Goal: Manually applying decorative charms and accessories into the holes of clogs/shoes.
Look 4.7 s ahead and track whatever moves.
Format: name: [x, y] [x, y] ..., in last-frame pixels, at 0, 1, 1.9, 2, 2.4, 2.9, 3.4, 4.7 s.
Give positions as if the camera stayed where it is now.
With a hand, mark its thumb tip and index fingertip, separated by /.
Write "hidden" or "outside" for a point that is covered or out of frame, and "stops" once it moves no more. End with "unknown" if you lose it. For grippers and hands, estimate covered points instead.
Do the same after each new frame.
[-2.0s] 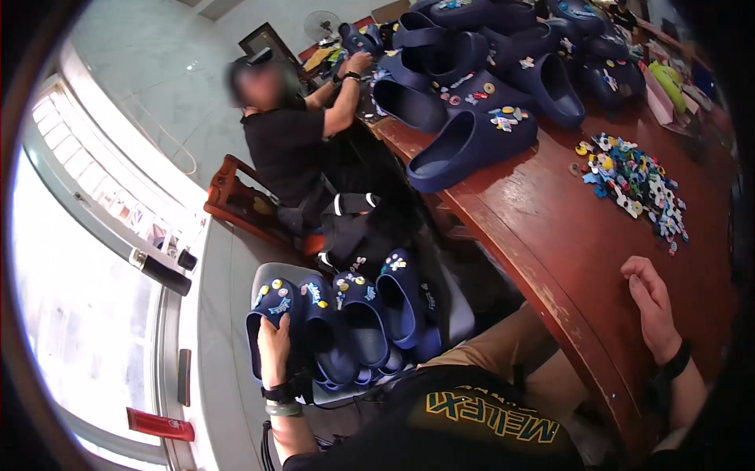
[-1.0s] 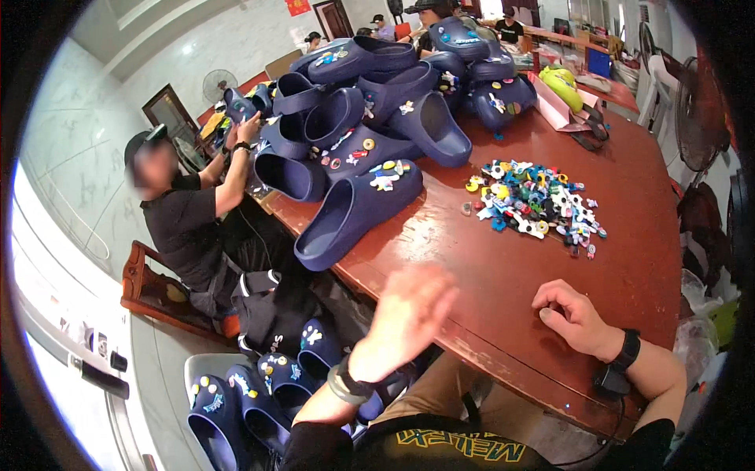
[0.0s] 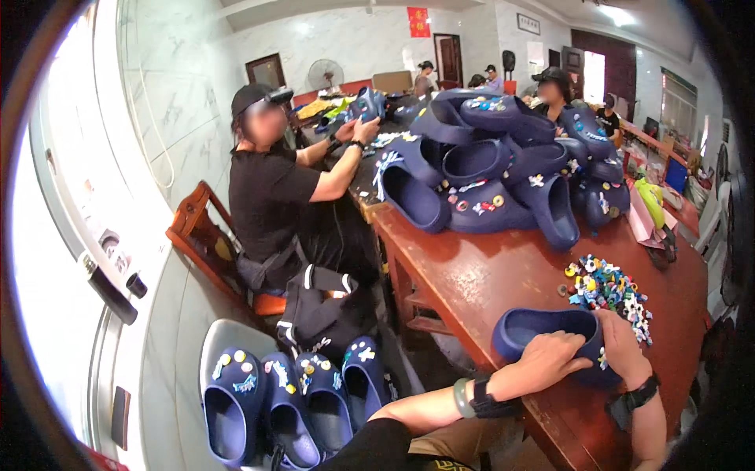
white bunny charm with blue hat: [603, 358] [606, 367] [602, 361] [602, 360] [593, 352] [594, 355] [593, 358] [587, 355]
left hand: [586, 364]/[574, 348] [580, 376]/[572, 361] [580, 367]/[565, 355] [579, 366]/[564, 353] [565, 364]/[549, 354] [567, 363]/[553, 351] [568, 366]/[548, 356] [562, 357]/[552, 344]
right hand: [604, 321]/[595, 317] [585, 304]/[590, 317] [593, 292]/[602, 300] [609, 286]/[615, 297] [590, 318]/[590, 317] [589, 318]/[595, 317] [590, 319]/[603, 323] [596, 354]/[612, 352]

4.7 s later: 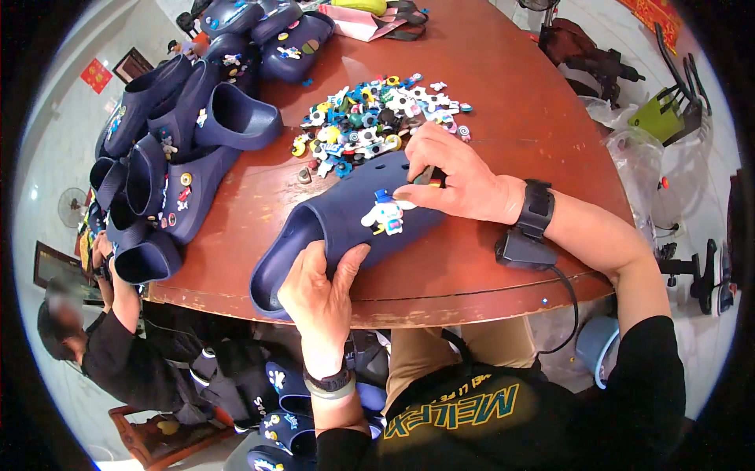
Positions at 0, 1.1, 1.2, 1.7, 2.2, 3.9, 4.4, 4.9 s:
navy clog with bunny and UFO charms: [344, 224] [345, 221] [344, 222] [340, 222] [338, 227] [323, 257] [336, 255] [352, 262]
white bunny charm with blue hat: [387, 213] [384, 204] [382, 204] [390, 220] [391, 186] [382, 253] [393, 275] [412, 298]
left hand: [361, 246]/[335, 246] [358, 241]/[334, 242] [355, 241]/[331, 242] [360, 242]/[335, 246] [361, 246]/[336, 244] [386, 256]/[378, 238] [397, 291]/[381, 254] [410, 313]/[388, 281]
right hand: [400, 198]/[418, 176] [397, 167]/[390, 164] [399, 163]/[388, 165] [393, 237]/[394, 213] [389, 200]/[388, 186] [419, 244]/[396, 246] [417, 159]/[417, 156] [373, 143]/[373, 128]

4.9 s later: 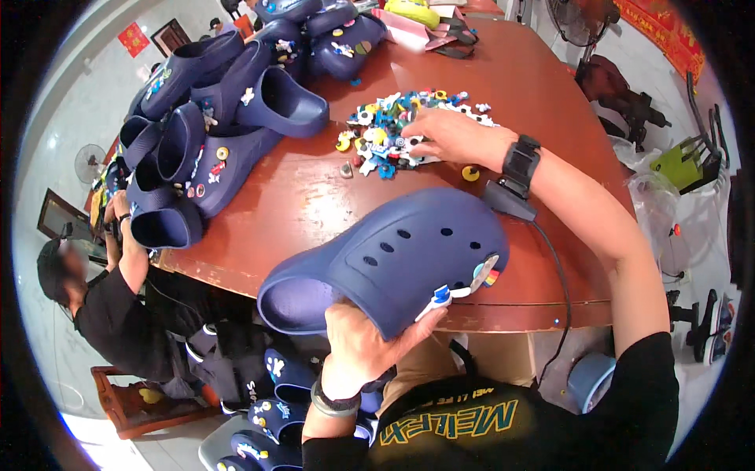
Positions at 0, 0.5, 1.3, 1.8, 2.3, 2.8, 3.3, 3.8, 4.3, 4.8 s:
navy clog with bunny and UFO charms: [386, 261] [379, 260] [357, 261] [369, 258] [368, 251] [362, 277] [375, 290] [381, 291] [354, 305] [371, 319]
white bunny charm with blue hat: [441, 300] [436, 294] [434, 283] [439, 272] [438, 258] [429, 281] [424, 291] [424, 291] [407, 308] [440, 324]
red and yellow sneaker charm: hidden [424, 139] [372, 242] [379, 226] [380, 225] [372, 238] [381, 234] [373, 229] [364, 225] [373, 273]
left hand: [432, 317]/[417, 283] [433, 307]/[415, 281] [438, 296]/[405, 271] [443, 279]/[399, 292] [445, 269]/[392, 286] [415, 294]/[386, 304] [360, 263]/[359, 247] [368, 259]/[363, 247] [381, 351]/[337, 299] [417, 374]/[373, 364]
right hand: [414, 154]/[415, 140] [417, 154]/[422, 142] [397, 253]/[384, 249] [396, 232]/[390, 224] [398, 230]/[388, 228] [389, 244]/[375, 240] [392, 233]/[377, 228] [395, 240]/[380, 234] [380, 224]/[371, 221] [393, 272]/[387, 266]

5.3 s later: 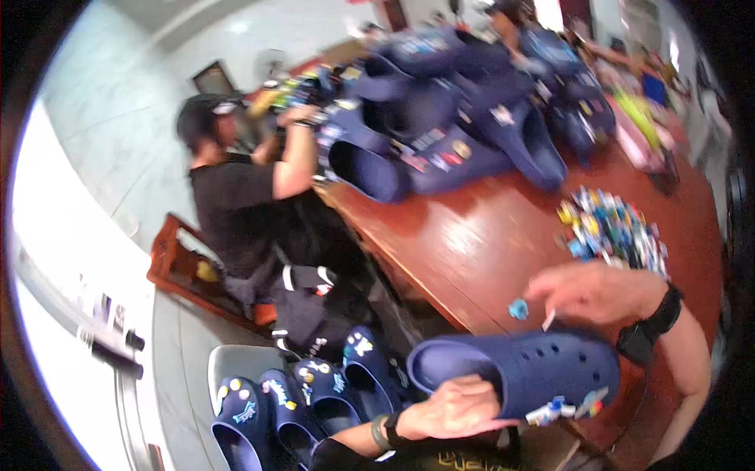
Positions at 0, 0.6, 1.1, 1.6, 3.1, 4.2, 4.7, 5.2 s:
navy clog with bunny and UFO charms: [514, 374] [510, 358] [531, 324] [525, 323] [536, 334] [534, 329] [527, 332] [538, 326]
white bunny charm with blue hat: [550, 411] [559, 386] [566, 370] [580, 353] [554, 376] [578, 366] [577, 369] [556, 358]
red and yellow sneaker charm: [549, 319] [589, 294] [583, 309] [557, 298] [551, 309] [573, 308] [569, 310] [550, 297]
light blue charm: [518, 310] hidden hidden hidden [597, 277] [604, 323] [593, 332] [583, 317]
left hand: [508, 420]/[480, 418] [524, 400]/[493, 396] [527, 376]/[516, 374] [550, 365]/[522, 358] [518, 381]/[484, 364] [551, 374]/[511, 360] [549, 379]/[512, 361] [524, 365]/[497, 349]
right hand: [557, 316]/[550, 316] [596, 291]/[592, 285] [600, 321]/[601, 312] [573, 316]/[565, 303] [591, 282]/[596, 274] [607, 336]/[610, 323] [606, 353]/[605, 342] [651, 260]/[652, 262]

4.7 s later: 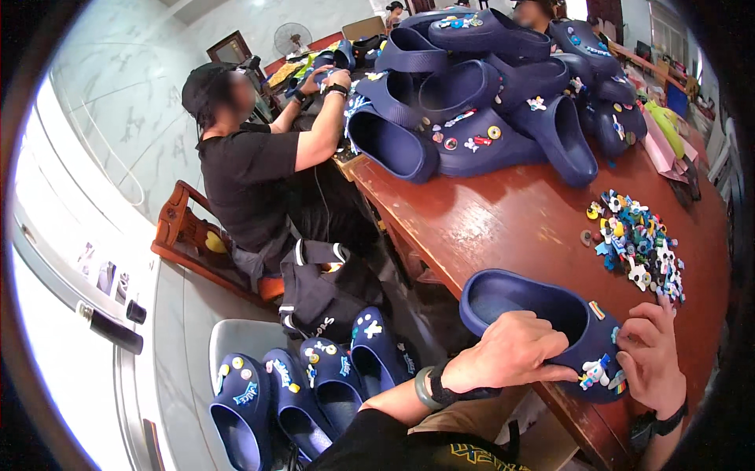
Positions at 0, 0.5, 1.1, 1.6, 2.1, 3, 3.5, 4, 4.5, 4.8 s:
navy clog with bunny and UFO charms: [552, 327] [571, 323] [575, 323] [567, 319] [570, 323] [573, 321] [571, 320] [574, 319] [669, 386] [693, 347]
white bunny charm with blue hat: [596, 372] [569, 358] [571, 352] [574, 353] [578, 353] [573, 350] [574, 343] [590, 344] hidden hidden
red and yellow sneaker charm: [597, 310] [600, 296] [600, 294] [597, 292] [603, 297] [601, 293] [598, 291] [607, 291] [698, 359] [712, 310]
light blue charm: [616, 336] [622, 319] [620, 314] [620, 314] [623, 321] [619, 318] [617, 312] [626, 314] hidden [721, 303]
round yellow charm: hidden [651, 302] [644, 306] [629, 335] [621, 336] [620, 333] [629, 331] [635, 331] hidden hidden
left hand: [568, 379]/[536, 357] [546, 362]/[522, 342] [551, 360]/[527, 335] [542, 357]/[529, 334] [553, 358]/[519, 341] [550, 354]/[522, 334] [551, 349]/[523, 328] [513, 292]/[515, 282] [558, 414]/[576, 401] [550, 323]/[552, 291]
right hand: [623, 360]/[624, 348] [673, 273]/[674, 275] [643, 316]/[643, 303] [629, 350]/[631, 342] [612, 343]/[610, 332] [611, 336]/[615, 322] [624, 332]/[617, 324] [632, 328]/[633, 323] [584, 424]/[599, 394] [645, 409]/[644, 401]

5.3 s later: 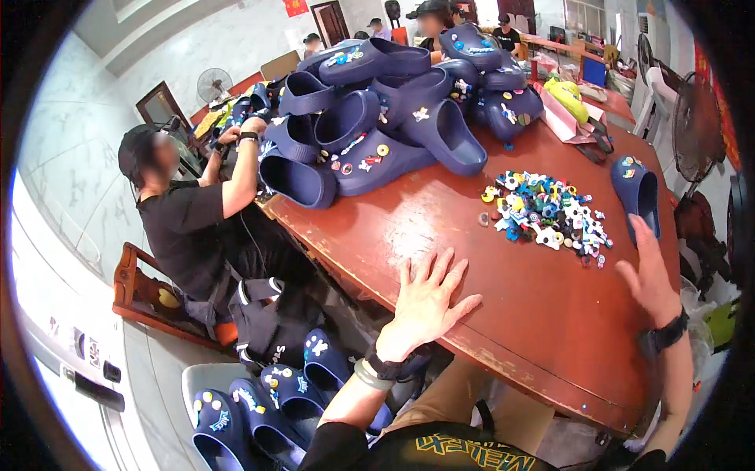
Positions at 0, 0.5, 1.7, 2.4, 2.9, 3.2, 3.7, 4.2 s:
navy clog with blue and white charms: [372, 62] [372, 62] [372, 62] [372, 62] [372, 62] [371, 59] [397, 34] [499, 294]
left hand: [475, 301]/[462, 258] [477, 299]/[461, 256] [464, 179]/[461, 173] [405, 266]/[403, 235] [375, 240]/[385, 214] [379, 236]/[386, 217] [385, 229]/[388, 215] [410, 235]/[401, 202]
right hand: [625, 268]/[633, 221] [533, 352]/[543, 346] [542, 333]/[549, 336] [532, 351]/[542, 348] [484, 135]/[490, 120] [414, 70]/[408, 48] [423, 67]/[423, 53] [512, 337]/[506, 310]

